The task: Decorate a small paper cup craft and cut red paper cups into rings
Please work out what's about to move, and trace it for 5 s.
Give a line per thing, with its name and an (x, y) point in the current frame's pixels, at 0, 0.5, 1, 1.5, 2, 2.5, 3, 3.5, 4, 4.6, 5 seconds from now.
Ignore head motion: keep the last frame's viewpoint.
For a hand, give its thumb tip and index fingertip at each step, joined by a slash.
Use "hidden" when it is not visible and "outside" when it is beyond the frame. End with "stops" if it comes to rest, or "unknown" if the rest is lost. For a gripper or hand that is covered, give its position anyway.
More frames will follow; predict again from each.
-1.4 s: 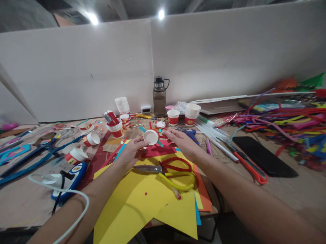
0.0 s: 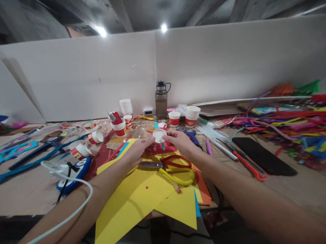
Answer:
left hand: (155, 138)/(158, 145) (156, 139)/(156, 146) (156, 139)/(154, 147) (149, 134)/(154, 139) (151, 135)/(157, 141) (150, 134)/(155, 139) (149, 134)/(154, 140) (149, 133)/(154, 140) (153, 138)/(155, 141) (158, 146)/(157, 139) (157, 146)/(155, 139)

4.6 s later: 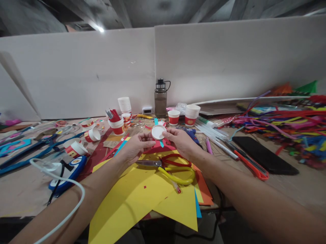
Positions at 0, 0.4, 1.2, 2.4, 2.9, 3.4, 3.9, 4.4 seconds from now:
small paper cup craft with red and blue strips: (158, 133) (158, 133) (160, 131) (160, 130) (164, 127) stops
left hand: (157, 143)/(156, 136) (156, 143)/(155, 136) (153, 134)/(155, 137) (153, 137)/(154, 135) (146, 132)/(145, 137) (146, 136)/(144, 137) (147, 135)/(147, 135) (146, 132)/(142, 137)
right hand: (162, 132)/(162, 136) (162, 132)/(163, 136) (163, 130)/(164, 134) (164, 130)/(164, 134) (166, 127)/(166, 130) stops

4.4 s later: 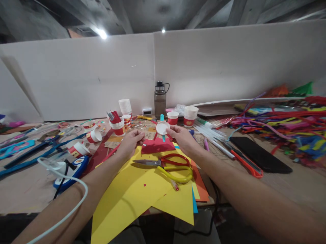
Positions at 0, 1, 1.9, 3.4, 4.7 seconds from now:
small paper cup craft with red and blue strips: (163, 128) (156, 135) (158, 134) (161, 142) (162, 141)
left hand: (146, 133)/(142, 137) (155, 138)/(154, 137) (148, 130)/(152, 133) (153, 136)/(158, 131) (149, 134)/(149, 137)
right hand: (165, 129)/(166, 131) (159, 137)/(159, 136) (162, 132)/(162, 137) (161, 137)/(162, 136) (160, 143)/(161, 137)

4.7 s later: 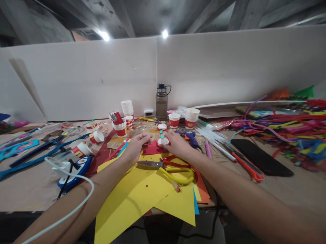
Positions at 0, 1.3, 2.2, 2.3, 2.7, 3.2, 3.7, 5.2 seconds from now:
small paper cup craft with red and blue strips: (163, 142) (158, 137) (152, 132) (151, 132) (154, 134) (159, 144) (158, 146) (158, 146)
pink pen: (208, 149) (208, 149) (208, 149) (208, 149) (208, 149) (207, 150) (162, 129) (162, 134)
left hand: (151, 135)/(151, 138) (155, 138)/(155, 139) (149, 133)/(150, 134) (147, 132)/(148, 133) (150, 135)/(150, 139) (156, 142)/(154, 145) (149, 134)/(143, 143) (160, 140)/(163, 138)
right hand: (161, 144)/(163, 138) (161, 137)/(159, 139) (173, 126)/(173, 125) (182, 120)/(181, 121) (207, 129)/(205, 130) (211, 147)/(208, 150) (167, 133)/(163, 134) (171, 135)/(166, 135)

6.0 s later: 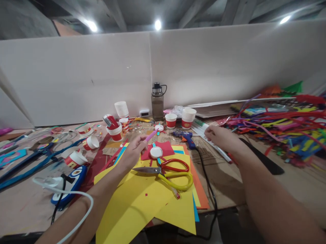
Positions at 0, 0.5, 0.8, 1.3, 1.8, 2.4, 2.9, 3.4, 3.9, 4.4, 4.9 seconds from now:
small paper cup craft with red and blue strips: (156, 152) (156, 152) (156, 152) (156, 153) (157, 151) (156, 144) (152, 143) (152, 142) (149, 142) (148, 138) (150, 141)
pink pen: (149, 138) (154, 141) (161, 141) (171, 141) (162, 144) (166, 141) (182, 146) (183, 147) (175, 148) (176, 132) (168, 144)
left hand: (147, 140)/(149, 140) (153, 144)/(152, 144) (157, 147)/(152, 144) (150, 148)/(148, 153) (152, 151)/(150, 155) (155, 145)/(154, 145) (151, 144)/(150, 143) (151, 144)/(149, 143) (149, 142)/(148, 142) (146, 140)/(146, 140) (149, 142)/(149, 141)
right hand: (206, 134)/(205, 137) (199, 136)/(203, 134) (163, 151)/(155, 147) (169, 141)/(166, 138) (163, 147)/(161, 144) (163, 141)/(160, 135) (175, 142)/(172, 141) (173, 144)/(169, 143) (166, 146)/(163, 142) (165, 133)/(165, 128) (159, 142)/(159, 141)

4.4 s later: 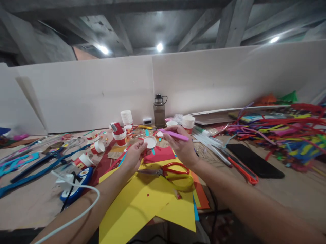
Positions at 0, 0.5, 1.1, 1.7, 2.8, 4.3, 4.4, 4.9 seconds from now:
small paper cup craft with red and blue strips: (150, 142) (152, 145) (154, 145) (155, 148) (156, 148) stops
pink pen: (174, 134) (168, 146) (171, 145) (167, 147) (166, 148) stops
left hand: (148, 143)/(148, 144) (151, 145)/(151, 145) (149, 144)/(151, 145) (151, 146)/(152, 149) stops
right hand: (165, 135)/(165, 132) (160, 144)/(160, 144) (162, 143)/(162, 142) (159, 147)/(159, 145) (158, 149)/(158, 147) stops

